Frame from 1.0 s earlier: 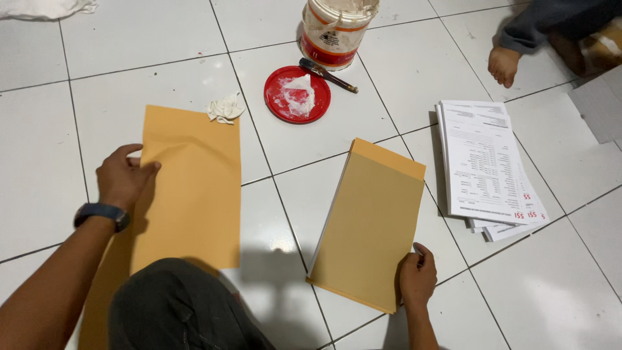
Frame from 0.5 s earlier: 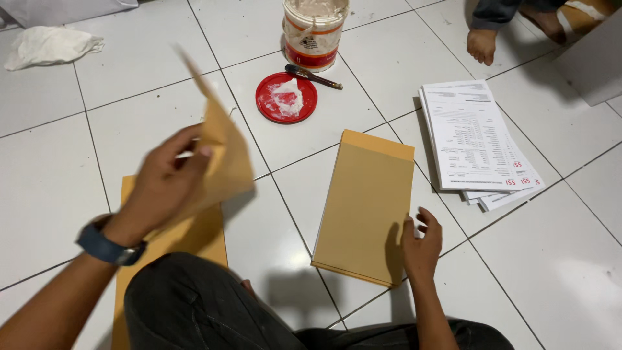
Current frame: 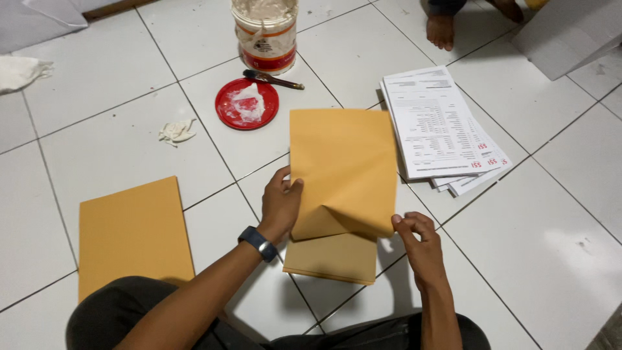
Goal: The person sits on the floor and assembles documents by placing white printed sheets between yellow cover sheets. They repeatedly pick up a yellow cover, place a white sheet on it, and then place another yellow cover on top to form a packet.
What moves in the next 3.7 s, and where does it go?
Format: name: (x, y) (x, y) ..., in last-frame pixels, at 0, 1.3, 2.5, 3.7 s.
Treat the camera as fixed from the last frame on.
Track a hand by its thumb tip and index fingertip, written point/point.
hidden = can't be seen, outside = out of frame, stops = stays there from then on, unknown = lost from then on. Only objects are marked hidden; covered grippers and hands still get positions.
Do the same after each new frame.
yellow cover sheet: (343, 175) (340, 207) stops
left hand: (301, 180)/(304, 169) (304, 209)/(295, 194) (302, 200)/(290, 203) (306, 208)/(295, 209)
right hand: (396, 219)/(395, 231) (372, 214)/(384, 217) (379, 223)/(388, 227) (383, 227)/(376, 238)

